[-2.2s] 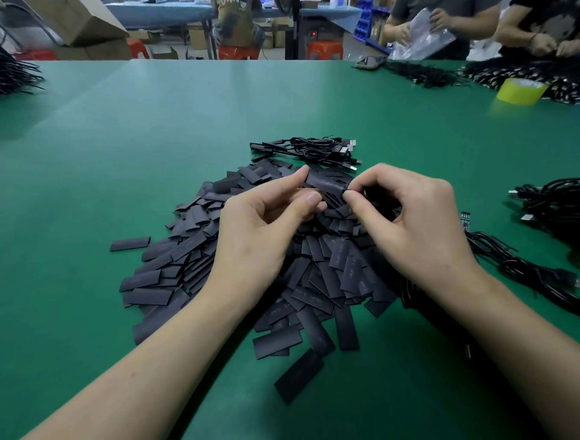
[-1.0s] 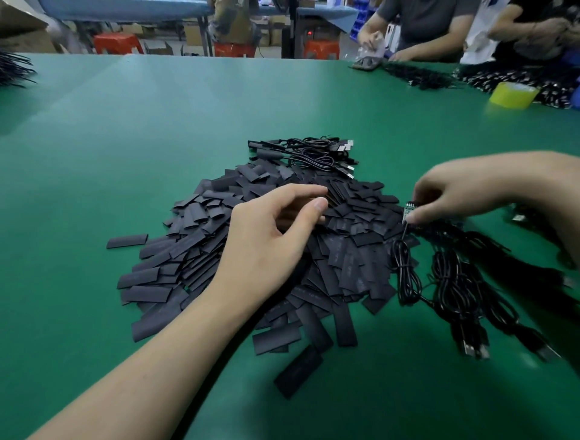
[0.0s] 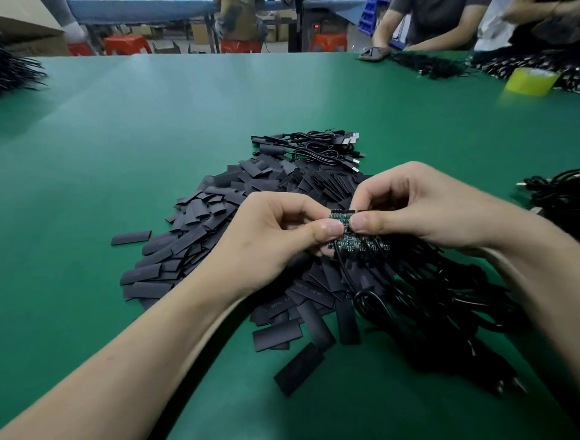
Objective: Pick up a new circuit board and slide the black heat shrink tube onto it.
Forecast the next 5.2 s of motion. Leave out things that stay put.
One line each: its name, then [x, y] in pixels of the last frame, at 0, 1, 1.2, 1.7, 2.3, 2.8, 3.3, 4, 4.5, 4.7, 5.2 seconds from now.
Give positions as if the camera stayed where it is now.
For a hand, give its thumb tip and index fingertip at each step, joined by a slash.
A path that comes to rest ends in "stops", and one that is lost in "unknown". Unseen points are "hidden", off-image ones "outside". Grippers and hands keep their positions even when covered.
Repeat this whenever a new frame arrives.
strip of green circuit boards with black cables: [365, 234] [358, 240] [362, 242] [441, 230] [441, 230] [441, 230] [441, 230] [441, 230] [441, 230] [441, 230] hidden
small green circuit board with USB cable: [338, 230] [337, 236] [341, 238] [345, 216] [381, 87] [318, 181] [319, 185] [322, 177] [321, 182] [313, 189] [321, 175]
black heat shrink tube: hidden hidden hidden hidden hidden hidden [312, 222] [306, 207] [303, 201] [297, 207] [290, 188]
left hand: [338, 230]/[338, 231] [340, 234]/[342, 241] [341, 233]/[347, 241] [348, 224]/[343, 222] [307, 208]/[313, 205] [306, 217]/[307, 215] [311, 219]/[309, 212] [289, 198]/[292, 200] [312, 211]/[310, 189] [312, 208]/[305, 193] [292, 190]/[293, 179]
right hand: [351, 226]/[360, 235] [355, 231]/[361, 242] [353, 232]/[357, 240] [399, 192]/[393, 189] [386, 97]/[403, 142] [317, 199]/[344, 213] [319, 208]/[334, 212] [319, 206]/[334, 208] [321, 202]/[333, 210] [315, 209]/[324, 218] [340, 174]/[347, 198]

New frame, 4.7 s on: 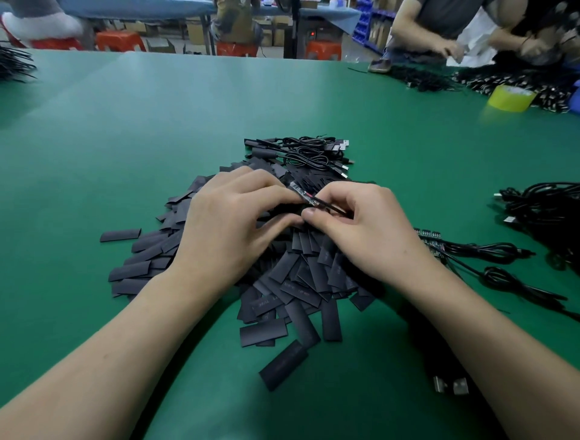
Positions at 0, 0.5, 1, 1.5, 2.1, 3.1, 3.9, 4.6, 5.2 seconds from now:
small green circuit board with USB cable: [303, 192] [310, 179] [306, 193] [310, 207] [308, 208] [307, 209] [301, 210] [300, 204] [301, 199]
black heat shrink tube: [286, 209] [280, 190] [280, 192] [287, 206] [286, 206] [297, 208] [296, 210] [296, 203] [298, 198]
left hand: [301, 210]/[294, 196] [283, 192]/[284, 182] [283, 197]/[282, 183] [291, 208]/[293, 192] [290, 209]/[293, 195] [302, 213]/[301, 197] [305, 215]/[308, 200] [303, 207]/[307, 194] [298, 200]/[297, 184]
right hand: [303, 212]/[312, 220] [328, 179]/[334, 202] [322, 190]/[329, 204] [325, 199]/[332, 213] [324, 201]/[332, 215] [322, 208]/[322, 202] [324, 206]/[321, 205] [318, 207]/[316, 198] [319, 202]/[321, 199]

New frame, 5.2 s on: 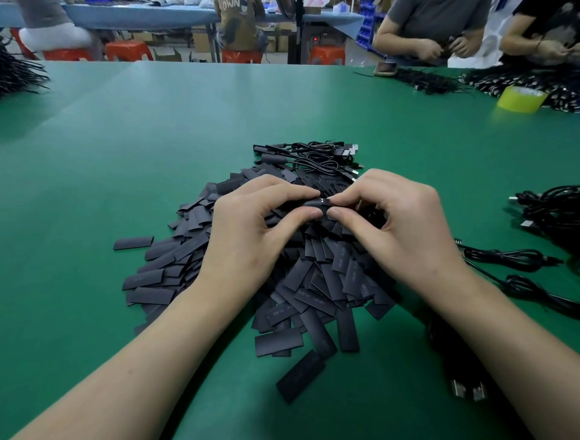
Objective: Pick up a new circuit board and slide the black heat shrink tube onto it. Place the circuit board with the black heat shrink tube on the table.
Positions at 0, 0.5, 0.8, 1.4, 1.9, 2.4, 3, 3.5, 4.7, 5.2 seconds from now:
strip of green circuit boards with black cables: hidden hidden hidden hidden hidden hidden hidden hidden [428, 242] [357, 223]
small green circuit board with USB cable: [314, 205] [314, 208] [315, 208] [314, 187] [314, 187] [312, 188] [312, 187] [298, 181] [277, 143] [277, 143]
black heat shrink tube: [312, 204] [312, 207] [313, 208] [314, 187] [314, 187] [312, 188] [312, 187] [298, 181] [277, 143] [277, 143]
left hand: [312, 206]/[311, 191] [313, 209]/[314, 195] [313, 210]/[314, 196] [305, 196]/[296, 176] [310, 197]/[299, 172] [324, 208]/[300, 165] [321, 207]/[296, 175] [280, 177]/[282, 176] [319, 213]/[329, 212] [333, 222]/[340, 233]
right hand: [333, 208]/[335, 206] [330, 210]/[332, 209] [329, 213]/[332, 212] [339, 198]/[337, 206] [332, 198]/[333, 209] [331, 203]/[322, 202] [329, 202]/[324, 204] [325, 217]/[324, 220] [409, 253]/[428, 236] [328, 253]/[343, 216]

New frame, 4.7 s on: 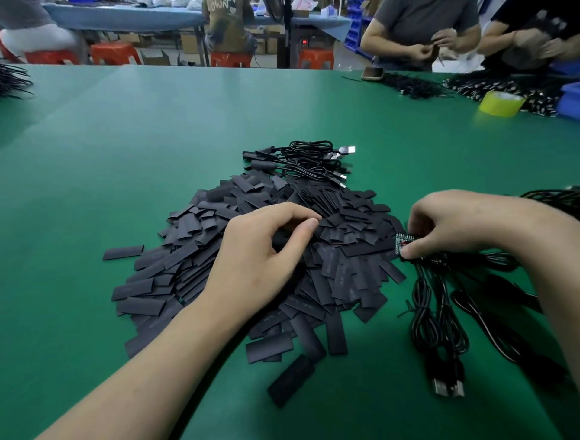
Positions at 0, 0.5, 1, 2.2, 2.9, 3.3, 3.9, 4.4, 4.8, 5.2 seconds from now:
strip of green circuit boards with black cables: [412, 245] [344, 230] [337, 228] [360, 210] [350, 215] [347, 219] [377, 233] hidden hidden hidden
small green circuit board with USB cable: hidden hidden hidden [341, 212] [323, 221] [321, 228] [311, 211] [350, 151] [306, 204] [318, 198]
left hand: [307, 221]/[316, 219] [320, 229]/[326, 239] [315, 217]/[323, 218] [334, 267]/[337, 259] [324, 223]/[326, 227] [318, 231]/[323, 229] [309, 211]/[311, 213] [295, 237]/[300, 236] [287, 226]/[291, 227] [304, 220]/[304, 216]
right hand: [394, 256]/[412, 240] [316, 260]/[329, 223] [345, 222]/[338, 228] [351, 201]/[352, 212] [335, 220]/[332, 220] [332, 228]/[331, 224] [356, 195]/[358, 196] [359, 161]/[359, 184] [307, 206]/[331, 228] [310, 217]/[315, 237]

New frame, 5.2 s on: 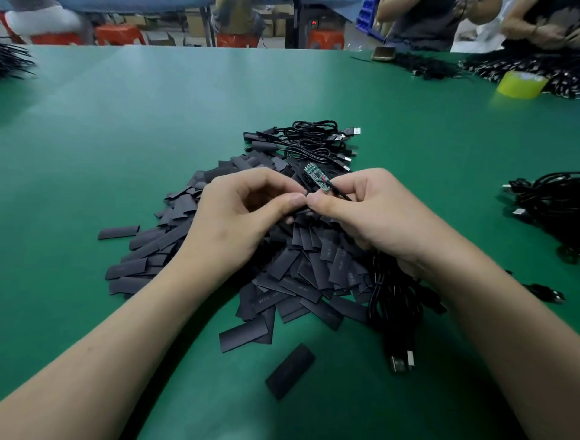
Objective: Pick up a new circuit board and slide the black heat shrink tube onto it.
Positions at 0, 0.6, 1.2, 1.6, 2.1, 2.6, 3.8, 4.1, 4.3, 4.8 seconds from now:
small green circuit board with USB cable: [318, 177] [306, 189] [313, 183] [308, 195] [308, 208] [309, 206] [304, 201] [301, 206] [302, 207] [300, 187]
black heat shrink tube: [297, 205] [281, 188] [281, 187] [283, 192] [286, 203] [291, 203] [297, 201] [298, 206] [300, 207] [300, 187]
left hand: [303, 200]/[303, 196] [289, 193]/[286, 177] [293, 195]/[287, 176] [292, 200]/[289, 183] [296, 211]/[293, 191] [297, 208]/[293, 189] [298, 206]/[294, 188] [302, 209]/[299, 191] [303, 210]/[300, 193] [296, 190]/[283, 166]
right hand: [310, 197]/[315, 219] [316, 185]/[331, 222] [322, 178]/[339, 215] [317, 189]/[339, 226] [317, 205]/[340, 237] [318, 199]/[343, 229] [320, 205]/[321, 218] [316, 211]/[318, 226] [316, 215]/[317, 230] [322, 199]/[319, 215]

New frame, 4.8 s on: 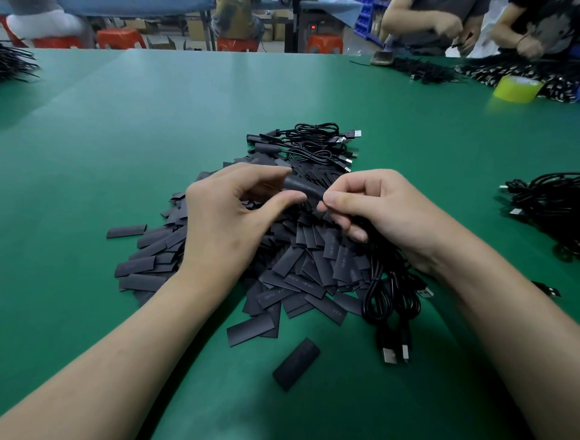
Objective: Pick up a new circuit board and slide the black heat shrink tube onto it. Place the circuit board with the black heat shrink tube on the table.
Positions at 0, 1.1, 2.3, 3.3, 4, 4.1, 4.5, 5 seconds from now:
strip of green circuit boards with black cables: hidden hidden [386, 215] [340, 214] hidden hidden hidden hidden
small green circuit board with USB cable: [304, 187] [275, 159] [258, 132] stops
black heat shrink tube: [304, 187] [275, 159] [258, 132] stops
small green circuit board with USB cable: hidden hidden [374, 216] [322, 217] [318, 197] [321, 192] [346, 163] [321, 194]
left hand: [301, 191]/[287, 167] [288, 179]/[266, 140] [311, 216]/[317, 205] [319, 218]/[323, 219] [319, 201]/[312, 198] [313, 192]/[310, 191] [303, 227]/[307, 225] [291, 236]/[301, 221]
right hand: [326, 199]/[322, 214] [325, 194]/[320, 198] [369, 224]/[383, 207] [332, 216]/[330, 212] [314, 223]/[319, 238] [320, 213]/[323, 235] [352, 170]/[357, 195] [315, 218]/[324, 228]

